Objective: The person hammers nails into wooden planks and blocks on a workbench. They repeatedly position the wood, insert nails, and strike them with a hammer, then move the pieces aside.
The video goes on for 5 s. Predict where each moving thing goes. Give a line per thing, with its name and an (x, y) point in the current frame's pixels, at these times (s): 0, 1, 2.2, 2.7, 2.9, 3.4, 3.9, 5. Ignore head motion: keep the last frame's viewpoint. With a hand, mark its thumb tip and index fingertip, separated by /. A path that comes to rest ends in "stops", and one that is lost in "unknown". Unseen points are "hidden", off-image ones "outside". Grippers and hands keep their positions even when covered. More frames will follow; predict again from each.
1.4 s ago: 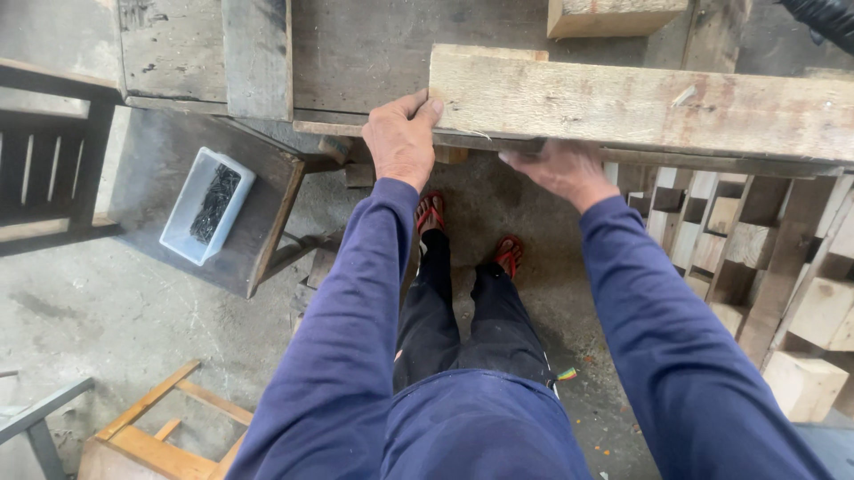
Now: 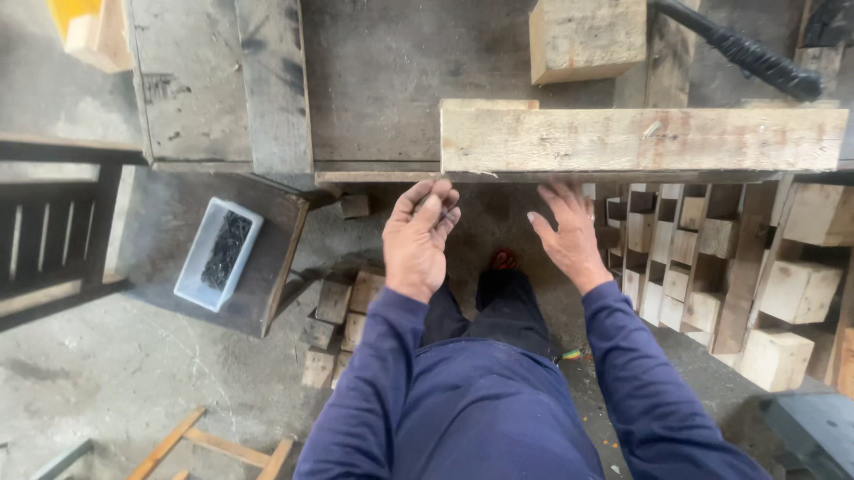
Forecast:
claw hammer with black handle: (727, 44) (684, 13) (588, 221) (583, 210) (599, 206) (589, 205) (704, 290) (600, 169)
small metal nail: hidden (488, 114) (537, 138) (540, 141) (542, 143) hidden hidden hidden
left hand: (433, 202)/(430, 189) (482, 123)/(476, 119) (534, 145)/(535, 134) (537, 151)/(540, 140) (532, 146)/(536, 134) (486, 75)/(472, 42) (490, 75)/(478, 51) (492, 72)/(480, 61)
right hand: (530, 217)/(537, 187) (715, 48)/(730, 27) (576, 274)/(571, 283) (584, 276)/(577, 282) (600, 273)/(588, 281) (602, 265)/(593, 268) (672, 271)/(651, 276) (606, 217)/(603, 226)

